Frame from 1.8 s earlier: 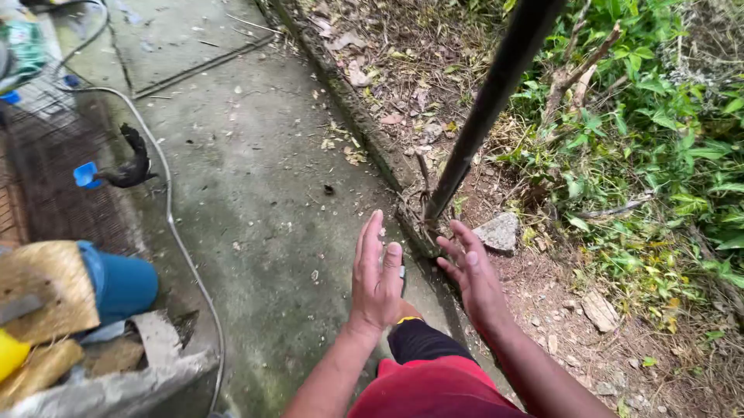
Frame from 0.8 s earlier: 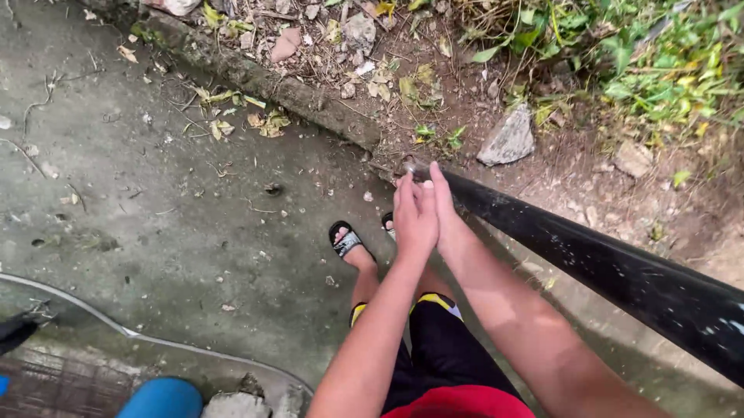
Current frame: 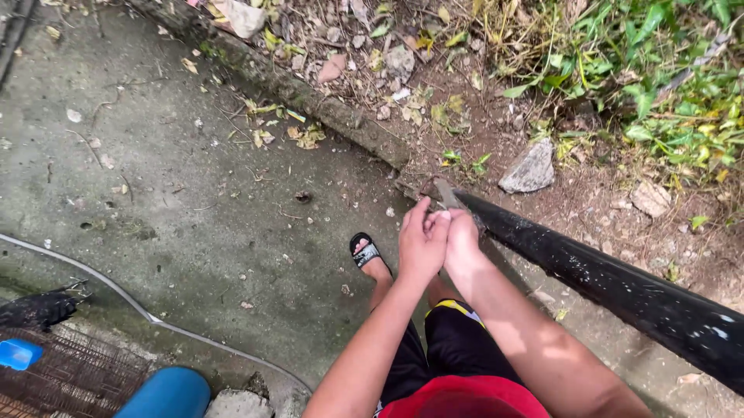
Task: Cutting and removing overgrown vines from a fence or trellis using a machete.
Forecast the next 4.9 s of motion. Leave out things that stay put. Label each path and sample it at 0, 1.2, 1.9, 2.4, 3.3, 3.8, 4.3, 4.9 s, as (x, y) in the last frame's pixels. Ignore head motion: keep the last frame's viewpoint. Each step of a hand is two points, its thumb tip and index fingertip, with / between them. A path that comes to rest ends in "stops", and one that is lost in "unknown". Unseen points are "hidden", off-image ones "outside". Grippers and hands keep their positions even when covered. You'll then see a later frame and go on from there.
machete with perforated blade: (448, 197) outside hidden hidden hidden hidden hidden hidden
left hand: (444, 216)/(427, 200) (13, 317)/(15, 287) outside outside unknown
right hand: (447, 211)/(435, 215) (35, 375)/outside outside unknown

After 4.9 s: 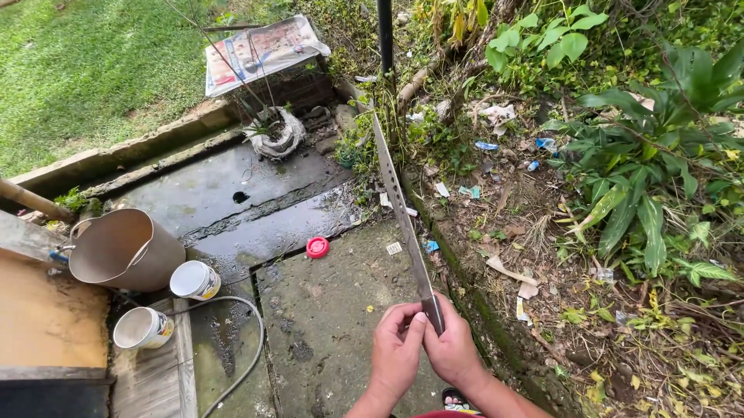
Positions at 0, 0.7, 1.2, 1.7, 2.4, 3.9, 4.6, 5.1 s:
machete with perforated blade: (405, 226) (411, 222) (423, 249) (429, 258) (494, 260) (560, 315) (528, 313) (522, 303)
left hand: (422, 317)/(424, 309) (429, 313)/(431, 306) (443, 329)/(444, 323) (449, 328)/(448, 321) (500, 315)/(495, 309) (521, 333)/(520, 322) (514, 321)/(513, 310) (508, 320)/(507, 311)
right hand: (420, 316)/(422, 295) (429, 312)/(429, 291) (444, 329)/(443, 307) (450, 328)/(450, 308) (492, 311)/(497, 301) (539, 335)/(544, 337) (519, 327)/(524, 324) (515, 323)/(520, 320)

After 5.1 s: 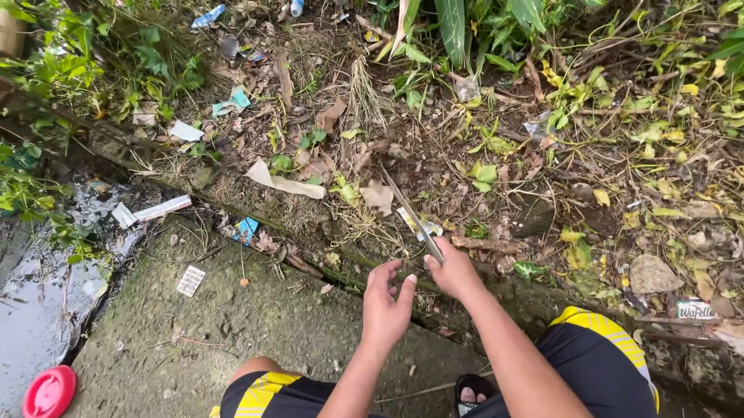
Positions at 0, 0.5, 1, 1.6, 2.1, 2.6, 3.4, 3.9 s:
machete with perforated blade: (414, 217) (404, 223) (390, 204) (271, 242) outside outside outside outside
left hand: (412, 279)/(399, 262) (416, 283)/(403, 264) (389, 286)/(374, 269) (231, 321)/(225, 304) unknown
right hand: (427, 260)/(431, 247) (418, 265)/(421, 251) (400, 250)/(405, 239) (304, 337)/(313, 312) outside outside outside outside

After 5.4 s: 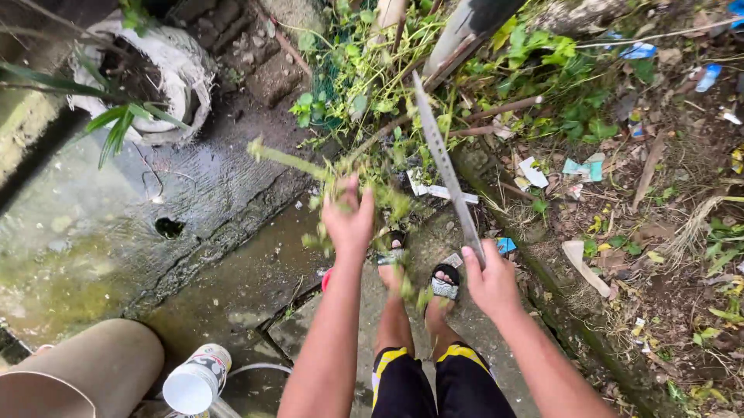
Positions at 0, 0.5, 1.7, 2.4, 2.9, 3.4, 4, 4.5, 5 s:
machete with perforated blade: (449, 174) (457, 191) (413, 157) (446, 183) (439, 151) (426, 142) (407, 132) (397, 125) (395, 164)
large bunch of leafy vines: (366, 134) (393, 115) (375, 184) (397, 124) (394, 135) (393, 142) (386, 150) (377, 144) (356, 212)
left hand: (369, 195)/(362, 198) (409, 87)/(365, 27) (366, 219)/(365, 215) (409, 117)/(397, 103) (393, 119)/(388, 110) (394, 122)/(389, 115) (366, 118)/(358, 116) (371, 128)/(363, 129) (374, 237)/(371, 230)
right hand: (465, 252)/(471, 253) (483, 263)/(490, 264) (438, 215)/(445, 213) (467, 249)/(476, 249) (462, 208)/(475, 209) (444, 185)/(455, 187) (425, 178)/(434, 179) (409, 159)/(417, 159) (411, 222)/(418, 221)

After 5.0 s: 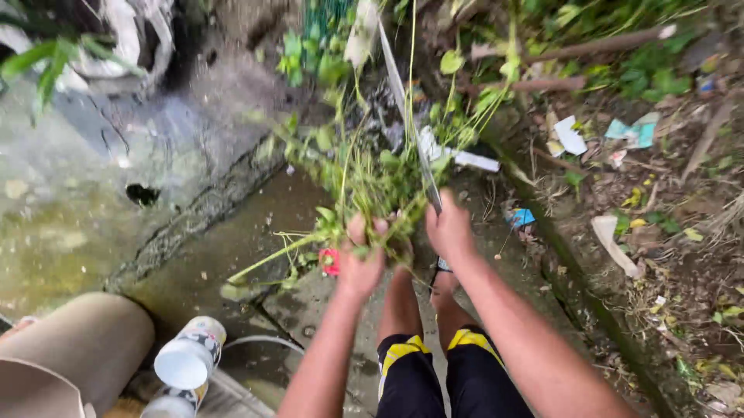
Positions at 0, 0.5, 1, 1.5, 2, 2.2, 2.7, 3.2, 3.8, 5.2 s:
machete with perforated blade: (410, 125) (487, 266) outside outside outside outside outside outside outside (442, 134)
large bunch of leafy vines: (360, 192) (376, 405) outside hidden outside outside (520, 399) stops
left hand: (383, 223)/(379, 213) outside outside unknown
right hand: (428, 201)/(437, 200) (501, 354)/(508, 349) outside outside outside outside outside outside outside (487, 208)/(501, 208)

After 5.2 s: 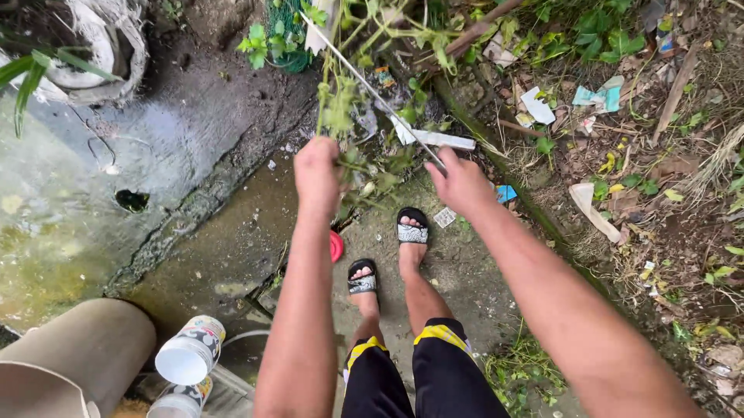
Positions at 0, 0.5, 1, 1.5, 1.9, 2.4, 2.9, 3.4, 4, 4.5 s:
machete with perforated blade: (378, 100) (375, 92) (446, 100) (410, 94) (420, 150) (454, 151) (449, 127) (423, 164) (477, 212) (489, 200)
small leafy vine sprig: (339, 122) (330, 213) hidden hidden hidden hidden hidden hidden hidden hidden
handful of long vine stems: hidden hidden (370, 38) (349, 74) (203, 141) hidden hidden hidden hidden hidden
handful of thin leafy vines: hidden hidden hidden hidden hidden hidden (341, 10) (326, 226) (415, 109) (431, 80)
left hand: (328, 146)/(334, 156) (332, 238)/(324, 235) (398, 71)/(345, 21) (353, 114)/(357, 132) (249, 142)/(261, 142) unknown
right hand: (428, 168)/(443, 168) (420, 173)/(433, 171) (465, 182)/(476, 181) (444, 159)/(459, 161) (453, 209)/(462, 209) (480, 233)/(491, 241) (475, 223)/(485, 227) (448, 237)/(456, 238) (485, 274)/(490, 281) (490, 261)/(492, 270)

